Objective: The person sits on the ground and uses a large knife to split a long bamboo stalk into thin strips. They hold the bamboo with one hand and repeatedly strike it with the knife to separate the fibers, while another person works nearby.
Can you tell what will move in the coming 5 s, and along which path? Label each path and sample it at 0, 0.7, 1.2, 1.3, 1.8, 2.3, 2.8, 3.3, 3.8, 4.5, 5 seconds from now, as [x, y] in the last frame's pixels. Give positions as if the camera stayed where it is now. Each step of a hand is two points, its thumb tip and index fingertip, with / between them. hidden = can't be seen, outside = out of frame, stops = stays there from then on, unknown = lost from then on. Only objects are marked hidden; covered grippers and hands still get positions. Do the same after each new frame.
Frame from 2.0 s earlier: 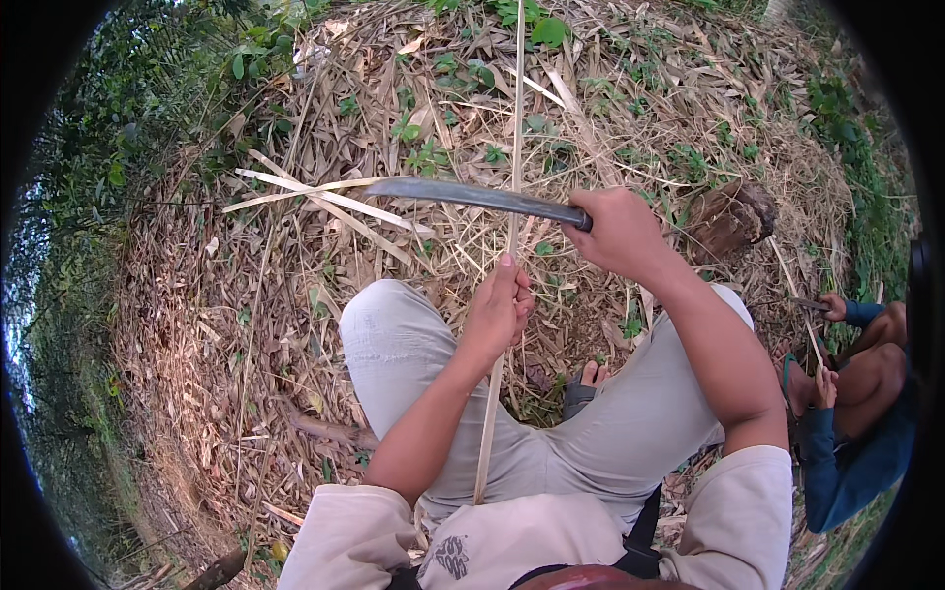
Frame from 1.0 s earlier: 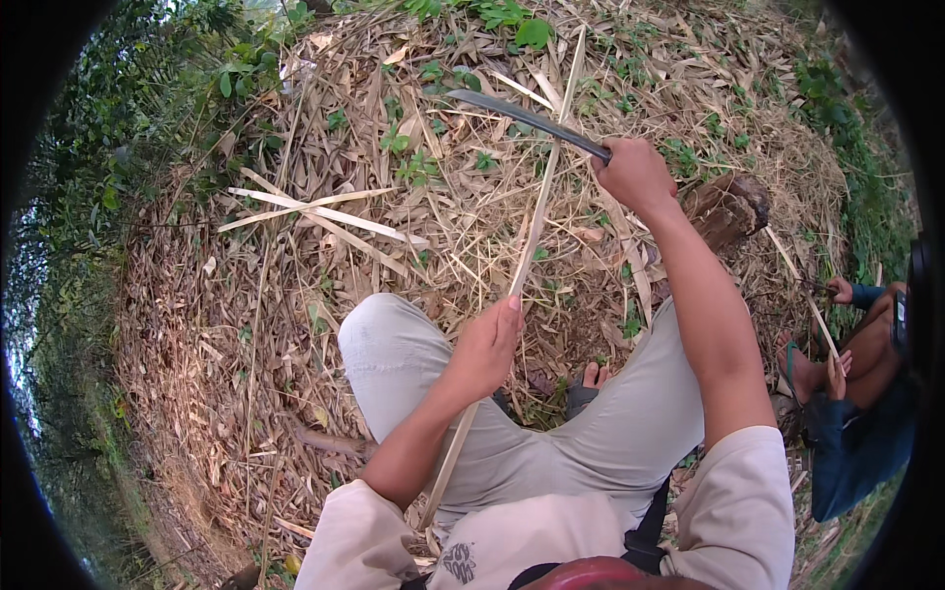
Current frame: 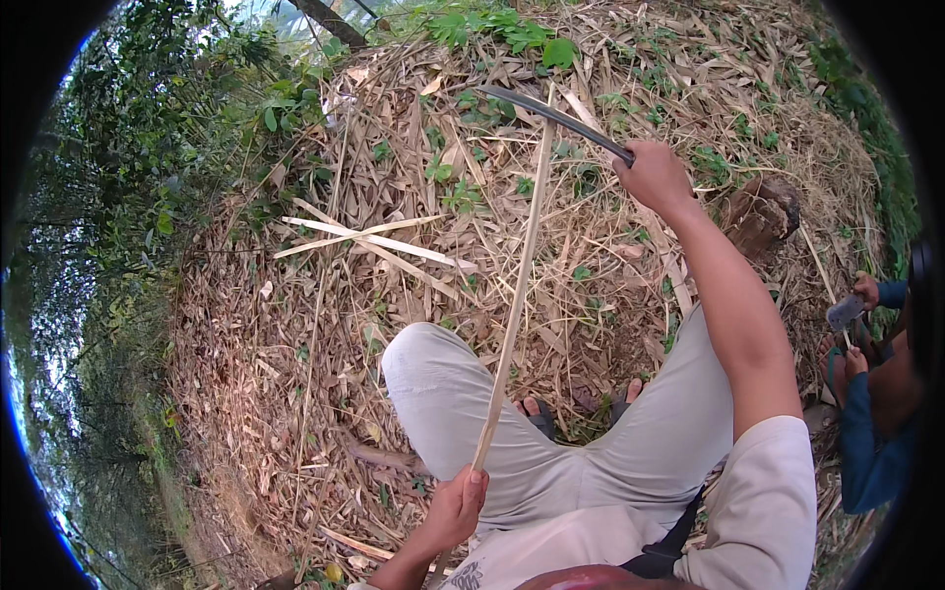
large knife with reddish handle: [579, 127] [515, 207] [602, 120] [588, 123] [560, 124] [566, 117] [659, 181] [639, 140] [578, 211] [613, 121] [483, 262]
thin pointed bamboo strip: [505, 361] [493, 358] [532, 367] [512, 366] [482, 352] [543, 285] [482, 258] [504, 166] [382, 179] [425, 300] [491, 302]
left hand: [474, 468]/[482, 487] [473, 485]/[485, 503] [465, 524]/[474, 535] [464, 525]/[478, 536] [459, 469]/[492, 493] [506, 375]/[495, 378] [496, 261]/[477, 252] [505, 174]/[508, 193] [442, 194]/[443, 194] [417, 330]/[398, 329] [479, 303]/[509, 304]
right hand: [606, 166]/[617, 171] [574, 196]/[582, 194] [611, 163]/[620, 168] [602, 162]/[612, 171] [567, 168]/[588, 187] [575, 154]/[591, 173] [693, 209]/[704, 204] [652, 179]/[668, 184] [567, 253]/[580, 254] [610, 160]/[610, 149] [551, 265]/[546, 246]

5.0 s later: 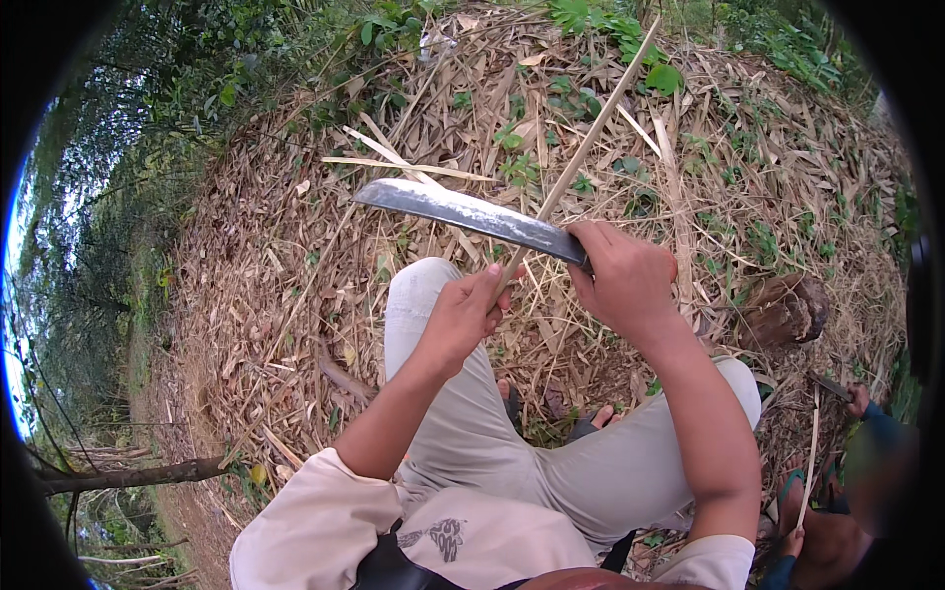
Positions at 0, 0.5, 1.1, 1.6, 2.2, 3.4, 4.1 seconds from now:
large knife with reddish handle: [517, 229] [494, 241] [629, 133] [601, 163] [747, 169] [557, 179] [687, 143]
thin pointed bamboo strip: [509, 270] [510, 283] [521, 308] [509, 313] [503, 345] [527, 262] [520, 324]
left hand: [498, 265]/[525, 279] [502, 287]/[511, 302] [507, 326]/[512, 345] [493, 346]/[498, 365] [477, 371]/[483, 390] [517, 283]/[523, 308] [502, 344]/[504, 364]
right hand: [579, 259]/[582, 239] [564, 255]/[560, 243] [688, 175]/[693, 173] [677, 176]/[682, 174] [724, 192]/[729, 198] [625, 183]/[637, 188] [702, 183]/[707, 186]

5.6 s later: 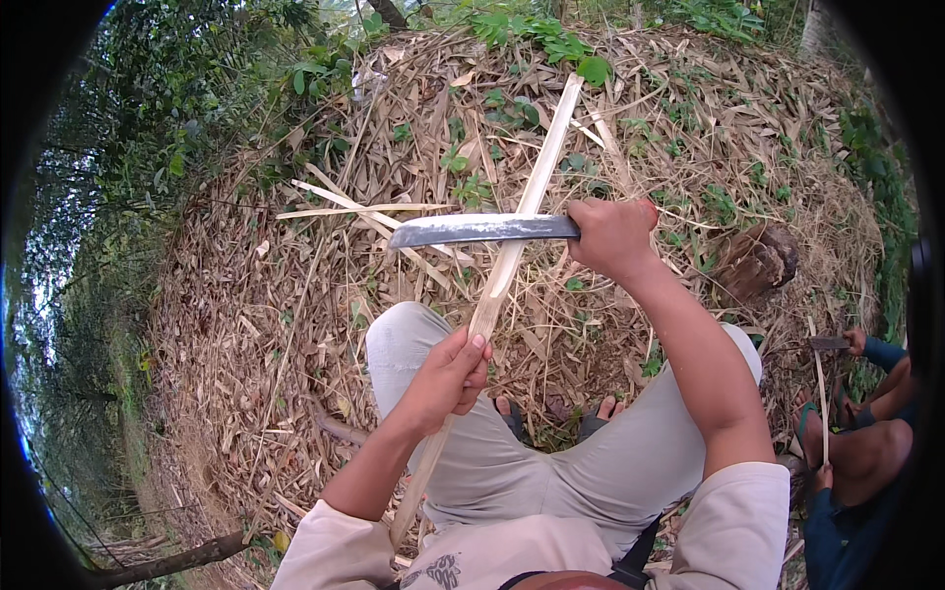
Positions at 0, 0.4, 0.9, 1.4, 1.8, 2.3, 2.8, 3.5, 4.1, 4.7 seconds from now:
large knife with reddish handle: [520, 227] [528, 216] [543, 161] [473, 245] [650, 126] [449, 301] [465, 286] [583, 143] [508, 257] [510, 223]
thin pointed bamboo strip: [486, 313] [457, 381] [431, 365] [475, 312] [465, 399] [469, 276] [477, 304] [485, 319] [475, 369] [461, 377]
left hand: [479, 340]/[488, 362] [447, 414]/[452, 434] [423, 388]/[436, 401] [470, 336]/[483, 356] [457, 421]/[464, 441] [455, 314]/[473, 335] [474, 320]/[484, 342] [476, 350]/[481, 372] [463, 407]/[468, 423] [452, 410]/[459, 429]
right hand: [581, 214]/[590, 211] [589, 207]/[595, 202] [570, 207]/[577, 211] [542, 267]/[545, 258] [645, 169]/[649, 175] [516, 289]/[519, 280] [538, 269]/[541, 259] [610, 182]/[616, 185] [575, 231]/[578, 226] [565, 233]/[572, 234]

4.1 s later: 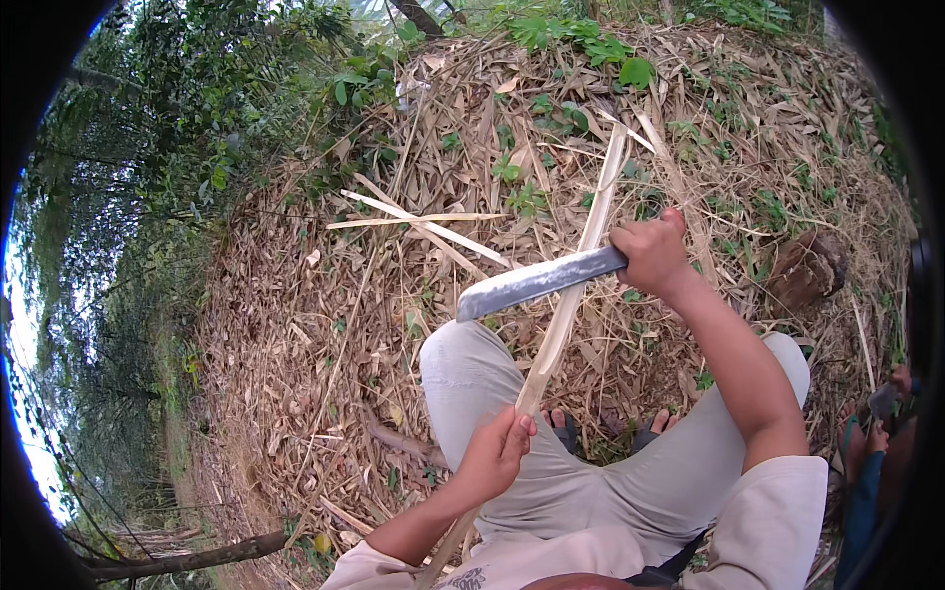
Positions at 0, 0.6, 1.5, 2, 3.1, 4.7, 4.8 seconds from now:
large knife with reddish handle: [569, 270] [570, 235] [597, 195] [583, 213] [671, 184] [690, 394] [690, 394]
thin pointed bamboo strip: [534, 383] [518, 393] [332, 234] [177, 175] [449, 237] stops
left hand: [524, 423]/[528, 439] [512, 426]/[518, 445] [338, 254]/[373, 250] [192, 186]/[220, 157] [404, 220]/[388, 232] [437, 264]/[441, 252] [436, 270]/[440, 256]
right hand: [634, 243]/[638, 238] [625, 245]/[631, 246] [637, 221]/[644, 224] [617, 239]/[625, 240] [686, 229]/[685, 246] [718, 366]/[726, 374] [727, 354]/[731, 363]

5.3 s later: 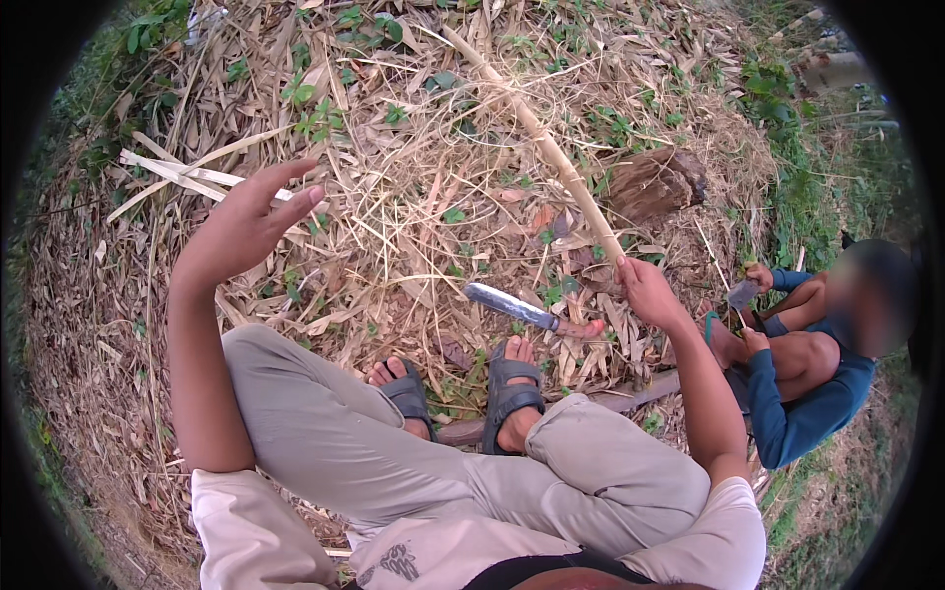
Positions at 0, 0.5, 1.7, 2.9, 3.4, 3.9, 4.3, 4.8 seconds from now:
wide split bamboo stalk: [546, 143] [608, 128] [541, 232] [529, 177] [514, 172] [490, 217] [489, 205] [518, 193]
left hand: [311, 193]/[306, 167] [495, 96]/[463, 61] [275, 148]/[265, 120] [529, 358]/[555, 355] [382, 118]/[358, 126] [399, 240]/[385, 214] [483, 208]/[456, 212] [526, 197]/[498, 192]
right hand: [618, 253]/[619, 278] [760, 281]/[756, 325] [801, 404]/[787, 420] [619, 316]/[628, 320] [666, 293]/[680, 294] [650, 237]/[670, 234] [598, 288]/[609, 267] [563, 335]/[562, 322]

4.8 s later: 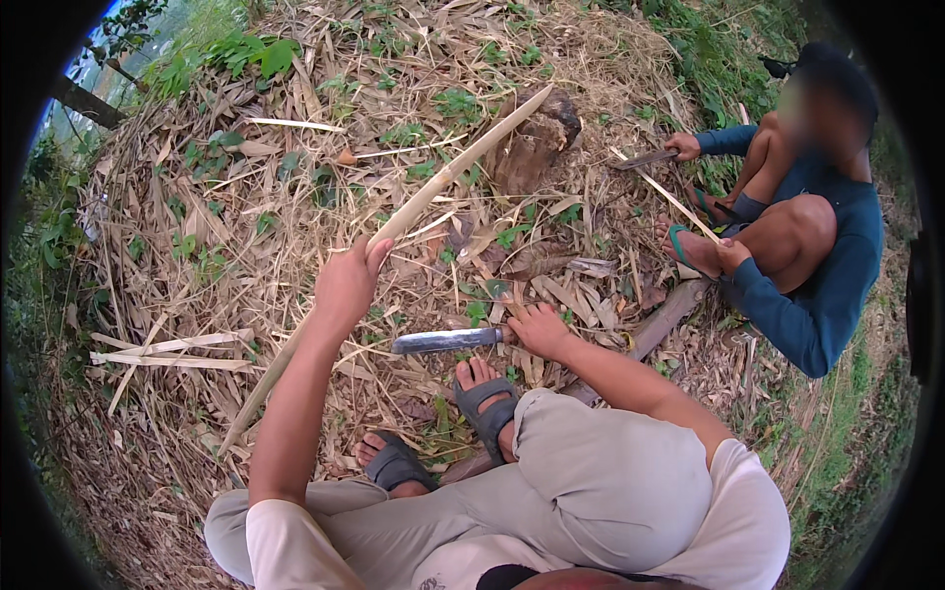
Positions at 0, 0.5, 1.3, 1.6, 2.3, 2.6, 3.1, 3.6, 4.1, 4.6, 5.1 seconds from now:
large knife with reddish handle: [475, 338] [499, 328] [599, 155] [567, 146] [580, 145] [575, 135] [532, 97] [579, 139] [578, 148] [582, 147] [591, 162]
wide split bamboo stalk: [384, 239] [380, 218] [360, 213] [362, 214] [362, 215] [358, 208] [363, 210] [368, 213] [360, 219] [389, 230] [391, 227]
left hand: [386, 243]/[366, 249] [391, 217]/[367, 225] [382, 209]/[353, 218] [385, 209]/[355, 220] [390, 208]/[358, 218] [389, 205]/[359, 215] [383, 210]/[353, 219] [396, 208]/[366, 218] [390, 206]/[358, 215] [400, 225]/[384, 255] [402, 225]/[384, 253]
right hand: [524, 335]/[517, 322] [540, 345]/[541, 327] [619, 210]/[634, 194] [592, 200]/[607, 189] [592, 182]/[615, 180] [587, 176]/[602, 193] [580, 179]/[608, 171] [601, 186]/[617, 206] [600, 181]/[612, 201] [604, 192]/[608, 220] [603, 209]/[621, 215]

